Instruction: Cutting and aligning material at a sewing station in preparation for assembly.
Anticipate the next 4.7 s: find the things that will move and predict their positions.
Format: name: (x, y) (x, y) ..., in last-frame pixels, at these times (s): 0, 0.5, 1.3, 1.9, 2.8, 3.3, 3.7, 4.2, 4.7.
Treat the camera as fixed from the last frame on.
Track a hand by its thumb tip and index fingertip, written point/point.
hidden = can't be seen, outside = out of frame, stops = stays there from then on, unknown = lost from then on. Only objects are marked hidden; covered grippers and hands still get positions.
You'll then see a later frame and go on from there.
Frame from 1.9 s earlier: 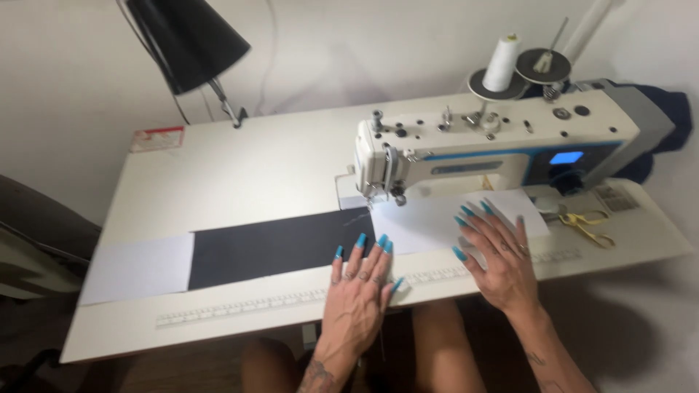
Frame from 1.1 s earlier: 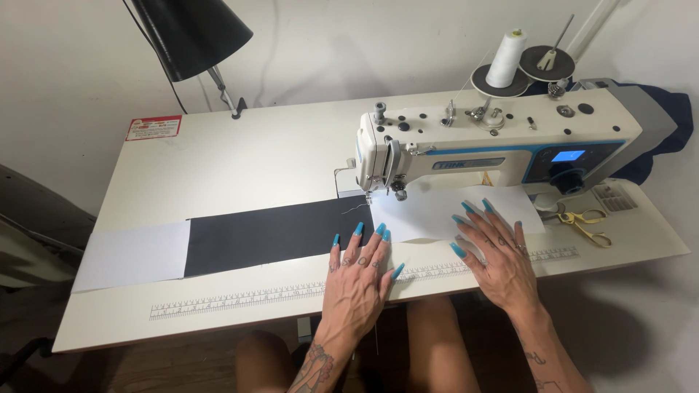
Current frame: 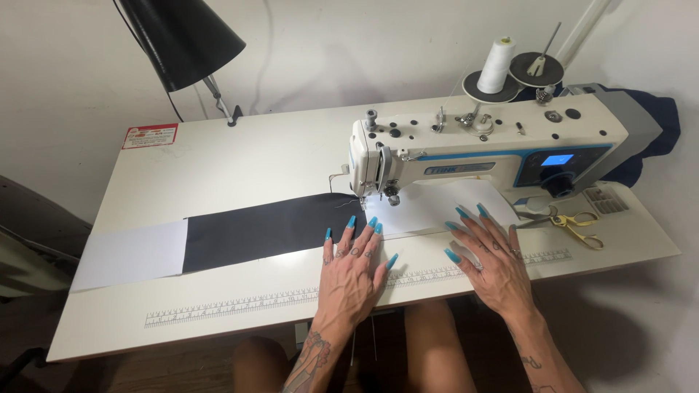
black and white fabric strip: (278, 231) (277, 226) (280, 212) (277, 204) (276, 196) (277, 196) (277, 197) (275, 188) (274, 187)
left hand: (389, 262)/(380, 232) (391, 254)/(379, 226) (346, 238)/(340, 215) (337, 231)/(338, 209) unknown
right hand: (456, 258)/(453, 231) (452, 256)/(453, 233) (400, 246)/(397, 215) (398, 237)/(395, 210) (400, 227)/(398, 203) (398, 221)/(399, 200) (407, 222)/(403, 197) (406, 233)/(403, 212) (411, 260)/(405, 230)

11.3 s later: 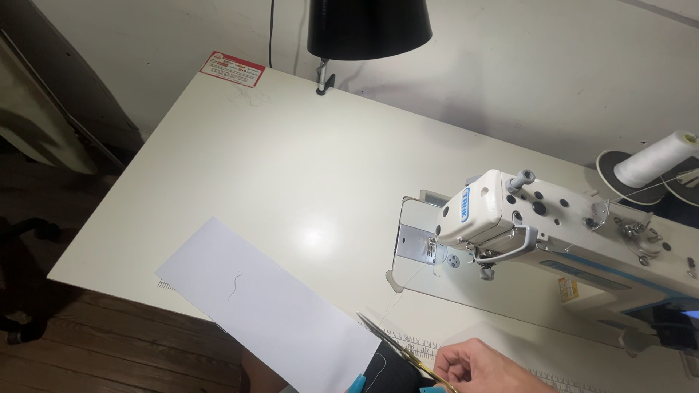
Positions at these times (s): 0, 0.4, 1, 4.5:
black and white fabric strip: hidden (371, 376) (360, 344) (360, 344)
gold-handled scissors: (410, 355) (400, 312) (335, 227) (342, 350)
right hand: (443, 385)/(448, 388) (426, 358)/(399, 349) (363, 251)/(325, 263) (345, 389)/(356, 386)

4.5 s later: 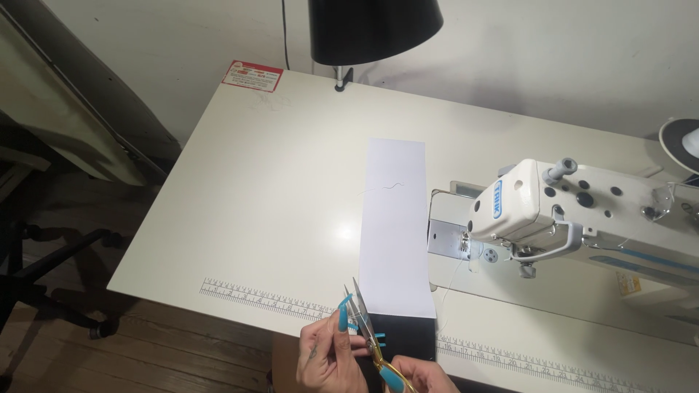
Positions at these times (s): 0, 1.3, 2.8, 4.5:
gold-handled scissors: (375, 347) (428, 310) (419, 331) (373, 340)
left hand: (339, 323)/(339, 309) (296, 300)/(285, 285) (283, 392)/(277, 386) (351, 288)/(337, 321)
right hand: (380, 386)/(391, 383) (441, 352)/(419, 345) (422, 379)/(423, 366) (406, 336)/(375, 378)

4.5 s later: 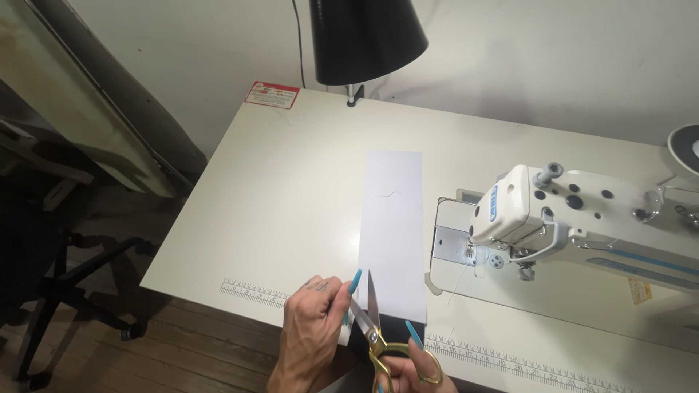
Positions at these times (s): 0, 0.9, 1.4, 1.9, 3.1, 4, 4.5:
black and white fabric strip: (391, 341) (391, 341) (391, 341) (391, 341) (391, 341) outside (340, 346)
gold-handled scissors: (375, 341) (385, 314) (350, 360) hidden (382, 349) outside outside
left hand: (350, 286)/(337, 317) (188, 263)/(183, 253) (402, 220)/(426, 207) (274, 205)/(254, 173) (111, 280)/(65, 272) (388, 392)/outside (267, 341)/(283, 293)
right hand: (406, 338)/(376, 376) (408, 324)/(393, 353) (389, 361)/(397, 376) unknown

